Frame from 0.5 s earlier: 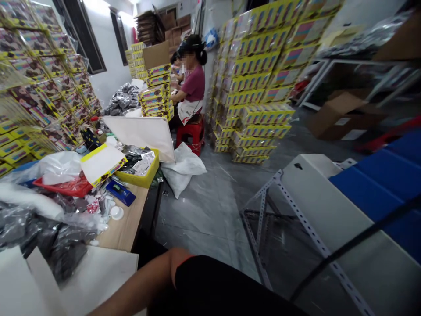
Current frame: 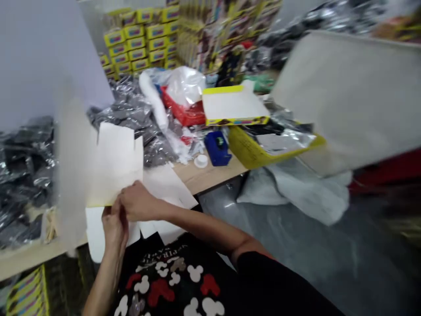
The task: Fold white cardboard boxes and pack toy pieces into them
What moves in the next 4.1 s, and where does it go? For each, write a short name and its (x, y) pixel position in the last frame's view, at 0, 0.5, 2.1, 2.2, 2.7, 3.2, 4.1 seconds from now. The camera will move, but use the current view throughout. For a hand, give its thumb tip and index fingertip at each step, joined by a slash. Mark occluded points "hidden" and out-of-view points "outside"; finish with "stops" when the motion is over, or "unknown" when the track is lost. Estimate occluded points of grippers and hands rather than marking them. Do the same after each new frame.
yellow and white cardboard toy box: (109, 171) (127, 185) (118, 186) stops
left hand: (119, 196)/(121, 194) (90, 181)/(87, 183) (109, 207)/(104, 206) (110, 205)/(102, 201) (111, 229)/(110, 210) (118, 217)/(118, 218) (112, 212)/(97, 213)
right hand: (122, 213)/(122, 211) (167, 189)/(162, 172) (146, 230)/(142, 232) (135, 237)/(126, 237) (158, 212)/(157, 199) (142, 196)/(145, 200) (126, 213)/(123, 213)

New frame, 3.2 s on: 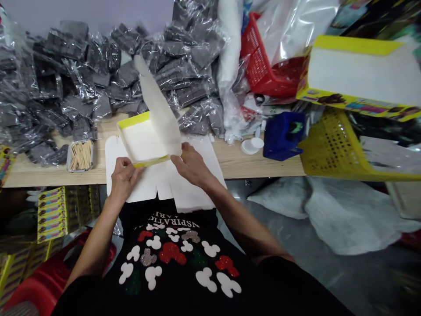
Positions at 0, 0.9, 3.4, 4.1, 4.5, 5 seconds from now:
yellow and white cardboard toy box: (150, 139) (147, 139) (154, 144) (164, 141) (172, 141) (172, 141)
small silver-gray sachet: hidden hidden hidden hidden (251, 130) (184, 152)
left hand: (140, 167)/(139, 168) (133, 161)/(117, 157) (134, 158)/(136, 156) (162, 168)/(162, 166) (169, 162)/(171, 154) (176, 166)/(171, 159)
right hand: (173, 154)/(173, 160) (147, 166)/(142, 165) (250, 114)/(255, 104) (262, 121)/(263, 112) (244, 136)/(244, 123) (188, 157)/(181, 144)

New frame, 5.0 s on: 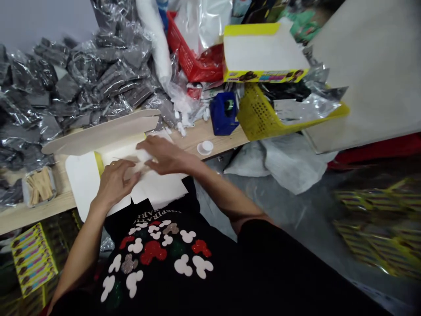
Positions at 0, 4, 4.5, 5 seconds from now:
small silver-gray sachet: (141, 158) (121, 159) stops
left hand: (137, 173)/(133, 168) (117, 160)/(109, 151) (117, 181)/(119, 178) (121, 180)/(124, 179)
right hand: (147, 161)/(137, 151) (200, 102)/(199, 99) (202, 87)/(203, 82) unknown

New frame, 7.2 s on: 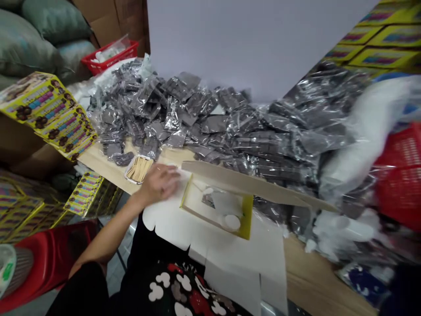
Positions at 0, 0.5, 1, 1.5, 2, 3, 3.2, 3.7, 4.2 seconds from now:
yellow and white cardboard toy box: (218, 204) (218, 204) (218, 204) (218, 204) (218, 204) (218, 204) (221, 198) (217, 194) (211, 207)
small clear packet with red pieces: hidden (310, 254) (230, 204) (224, 210) (224, 210) (224, 210) (224, 210) (224, 210) hidden
clear bag of dark gray toy pieces: hidden hidden (97, 124) (77, 69) (46, 47) (206, 191) (208, 194) (208, 194) hidden

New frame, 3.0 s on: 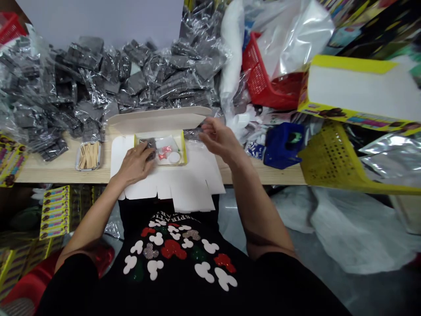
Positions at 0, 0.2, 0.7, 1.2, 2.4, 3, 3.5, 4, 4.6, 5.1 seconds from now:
yellow and white cardboard toy box: (160, 147) (161, 147) (156, 145) (158, 157) (161, 147) (156, 147) (157, 144) (171, 140) (175, 145) (176, 148)
left hand: (152, 162)/(154, 156) (137, 147)/(135, 141) (134, 134)/(132, 130) (143, 172)/(141, 147) (142, 143)/(138, 145) (124, 138)/(126, 139) (132, 143)/(134, 146) (175, 140)/(180, 133) (182, 147)/(186, 140) (181, 154)/(184, 148)
right hand: (196, 134)/(199, 121) (191, 124)/(191, 122) (188, 135)/(184, 134) (177, 169)/(173, 144) (192, 137)/(186, 138) (184, 148)/(179, 141) (182, 149)/(171, 137) (227, 133)/(215, 123) (300, 146)/(303, 147) (291, 163)/(291, 166)

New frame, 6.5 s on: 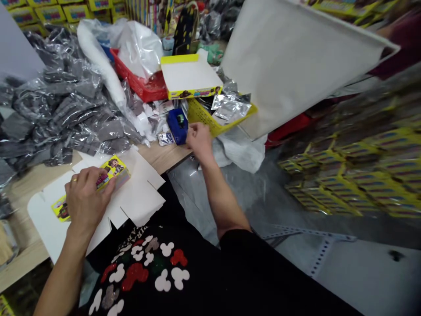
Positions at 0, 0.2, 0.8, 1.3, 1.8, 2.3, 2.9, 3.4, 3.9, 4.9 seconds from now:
yellow and white cardboard toy box: (93, 186) (93, 187) (95, 184) (94, 187) (98, 187) (109, 186) hidden hidden hidden hidden
flat white cardboard box blank: (112, 202) (112, 202) (112, 202) (112, 202) (112, 202) (112, 202) (112, 202) (112, 202) (98, 207) outside
left hand: (111, 177)/(105, 174) (110, 178)/(106, 174) (104, 191)/(98, 179) (82, 213)/(85, 207) (83, 208)/(87, 199) (104, 202)/(97, 201) unknown
right hand: (185, 133)/(183, 130) (185, 131)/(185, 133) (188, 145)/(190, 144) (90, 213)/(79, 192) (89, 204)/(90, 176) (111, 221)/(113, 183) unknown

